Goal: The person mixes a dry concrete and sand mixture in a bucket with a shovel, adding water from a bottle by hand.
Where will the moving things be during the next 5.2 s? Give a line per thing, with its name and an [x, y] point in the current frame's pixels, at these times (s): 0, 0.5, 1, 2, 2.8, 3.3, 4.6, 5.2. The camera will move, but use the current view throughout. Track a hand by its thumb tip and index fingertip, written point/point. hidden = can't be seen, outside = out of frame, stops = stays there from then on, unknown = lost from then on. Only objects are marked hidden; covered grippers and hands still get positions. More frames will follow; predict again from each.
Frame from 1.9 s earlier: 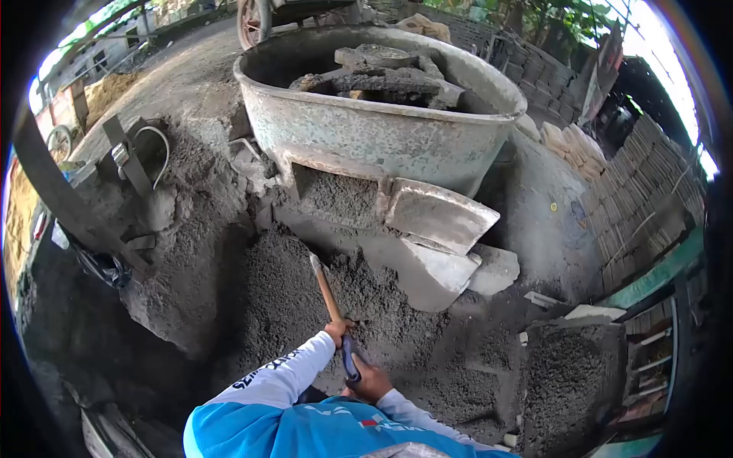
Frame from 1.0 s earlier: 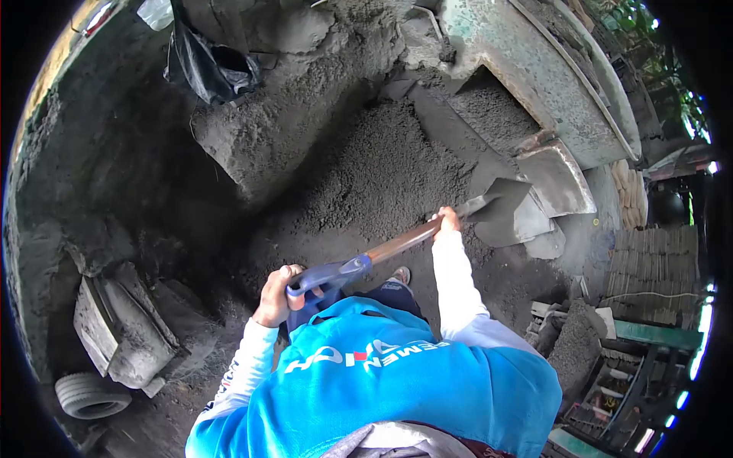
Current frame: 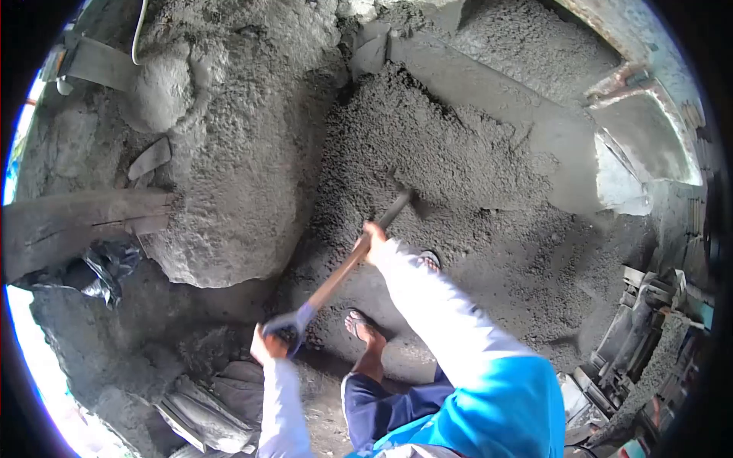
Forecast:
wooden shovel with blue D-grip: [355, 256] [390, 296] [599, 352] [436, 350] [329, 287] [388, 324] [582, 433] outside
left hand: [257, 329]/[267, 336] [279, 363]/[292, 377] [420, 328]/[421, 354] [268, 350]/[279, 366] [258, 353]/[266, 362] [270, 369]/[277, 382] [403, 423]/[423, 419] outside
right hand: [359, 233]/[360, 241] [398, 264]/[397, 272] [627, 326]/[623, 331] [477, 309]/[479, 309] [333, 261]/[336, 264] [394, 299]/[394, 303] [604, 430]/[602, 424] [404, 390]/[394, 389]

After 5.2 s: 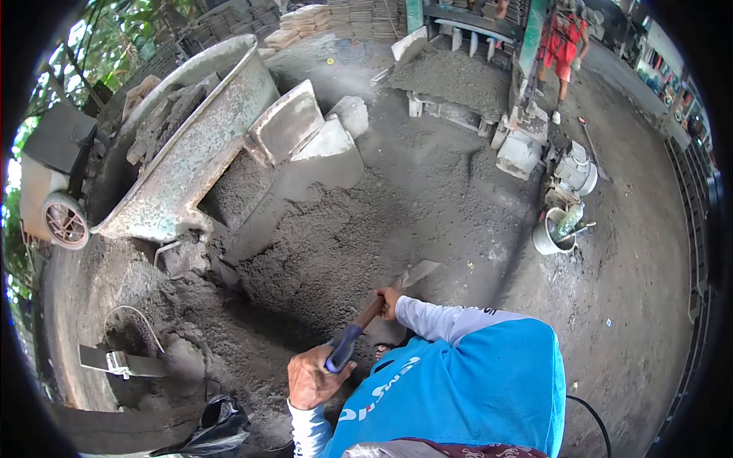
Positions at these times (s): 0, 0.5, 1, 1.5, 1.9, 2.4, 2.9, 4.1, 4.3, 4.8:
wooden shovel with blue D-grip: [373, 309] [423, 294] [455, 262] [481, 221] [483, 210] [471, 203] [469, 187] [434, 218] [443, 214] [455, 226]
green plastic bottle: [567, 222] [567, 222] [567, 222] [567, 222] [569, 221] [591, 203] [535, 177] [567, 213] [578, 221] [577, 220]
left hand: [350, 365]/[336, 355] [429, 318]/[411, 317] [459, 252]/[441, 250] [468, 190]/[458, 192] [470, 180]/[462, 180] [459, 178]/[441, 174] [460, 173]/[445, 172] [410, 181]/[392, 184] [423, 182]/[408, 185] [437, 204]/[419, 205]
right hand: [374, 290]/[375, 297] [472, 285]/[472, 285] [500, 356]/[502, 354] [559, 232]/[569, 237] [562, 220]/[577, 225] [591, 200]/[594, 201] [534, 163]/[537, 171] [564, 208]/[575, 208] [575, 214]/[585, 216] [573, 219]/[587, 219]

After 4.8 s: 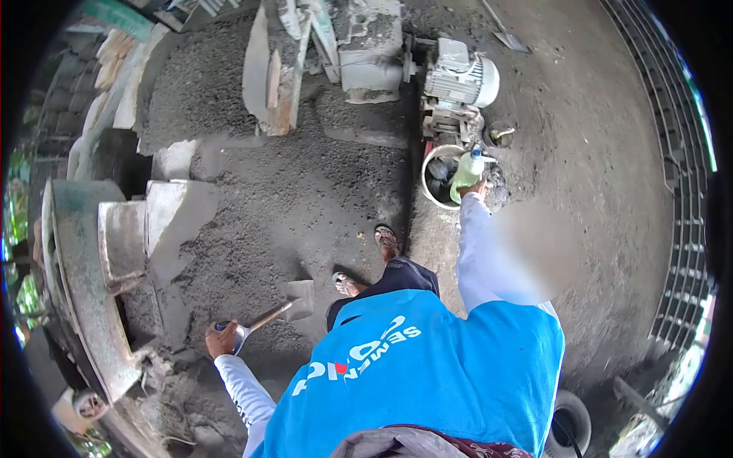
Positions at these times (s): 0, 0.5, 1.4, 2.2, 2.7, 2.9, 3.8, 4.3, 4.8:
wooden shovel with blue D-grip: [266, 318] [257, 352] [214, 373] [206, 343] [210, 318] [208, 323] [220, 367] [256, 365] [250, 338]
green plastic bottle: [467, 174] [451, 166] stops
left hand: [231, 324]/[221, 329] [249, 350]/[237, 353] [199, 371]/[197, 371] [195, 347]/[199, 339] [281, 389]/[281, 389] [272, 382]/[274, 381] [229, 327]/[232, 328] [227, 340]/[233, 342] [224, 320]/[232, 320]
right hand: [455, 186]/[483, 173] [345, 272]/[345, 262] [364, 290]/[363, 284] [197, 325]/[200, 312] [179, 296]/[183, 284] [185, 302]/[187, 292] [194, 421]/[185, 411] [303, 374]/[313, 367] [344, 360]/[350, 358]

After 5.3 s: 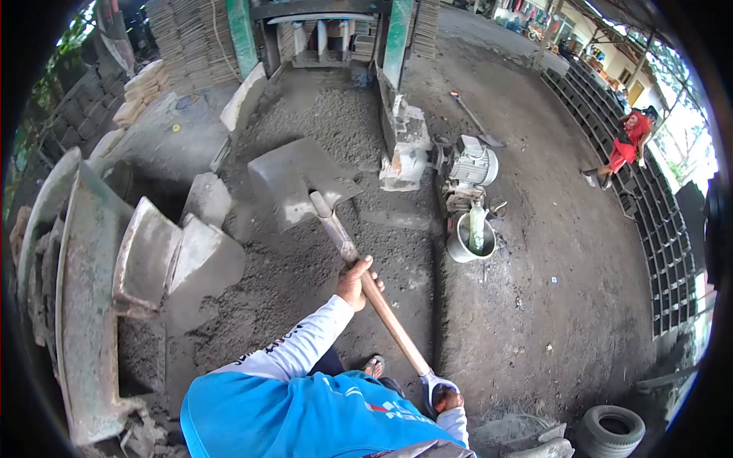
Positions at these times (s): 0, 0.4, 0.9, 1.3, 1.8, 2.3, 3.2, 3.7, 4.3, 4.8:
wooden shovel with blue D-grip: [366, 281] [350, 221] [330, 149] [353, 187] [381, 281] [381, 260] [343, 147] [368, 170] [267, 91] [322, 142]
left hand: [370, 259]/[366, 266] [363, 208]/[359, 213] [338, 123]/[336, 126] [358, 158]/[355, 163] [396, 262]/[392, 265] [393, 246]/[390, 254] [356, 126]/[353, 130] [353, 139]/[368, 154] [274, 107]/[290, 108] [312, 112]/[315, 119]

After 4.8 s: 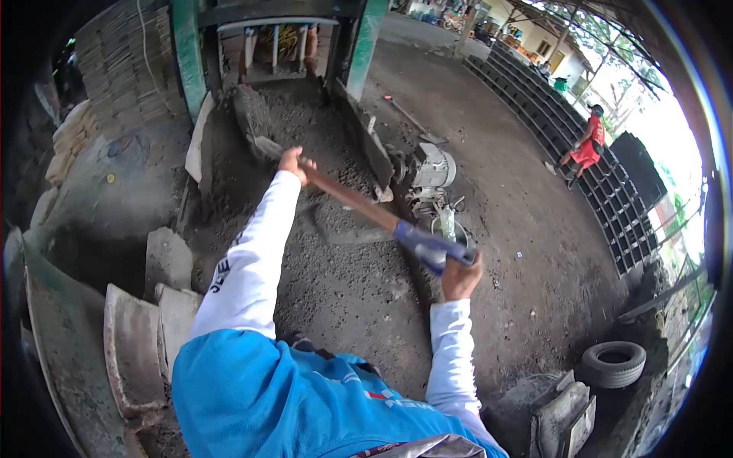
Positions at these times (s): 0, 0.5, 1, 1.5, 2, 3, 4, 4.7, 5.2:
wooden shovel with blue D-grip: [332, 187] [352, 287] [347, 240] [361, 256] [373, 241] outside outside outside outside
left hand: [298, 149]/[301, 156] [364, 265]/[362, 268] [353, 214]/[352, 221] [372, 230]/[369, 236] [385, 212]/[384, 220] outside [295, 441]/[294, 437] [252, 443]/[257, 439] outside
right hand: [453, 254]/[460, 254] [454, 391]/[451, 387] [447, 360]/[445, 362] [442, 378]/[439, 379] [464, 319]/[462, 319] outside [350, 443]/[337, 456] outside outside

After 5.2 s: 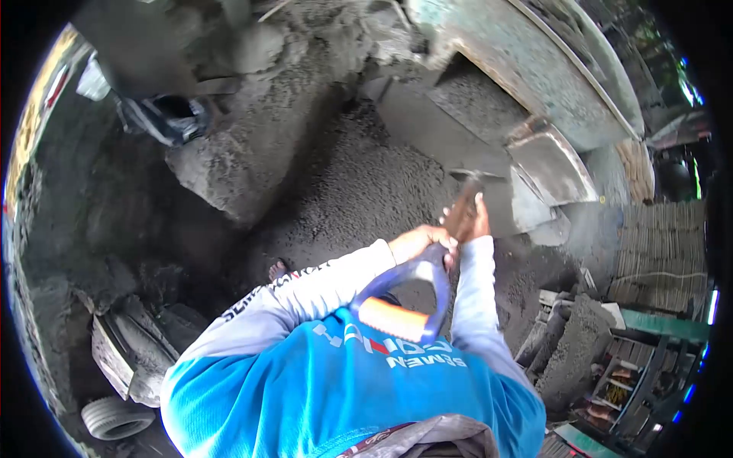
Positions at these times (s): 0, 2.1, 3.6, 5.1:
wooden shovel with blue D-grip: [458, 218] [417, 241] [324, 208] [549, 309]
left hand: [450, 242]/[454, 249] [302, 223]/[299, 234] [246, 226]/[248, 230] [445, 300]/[450, 286]
right hand: [483, 198]/[470, 199] [424, 229]/[428, 236] [326, 198]/[324, 205] [561, 307]/[556, 305]

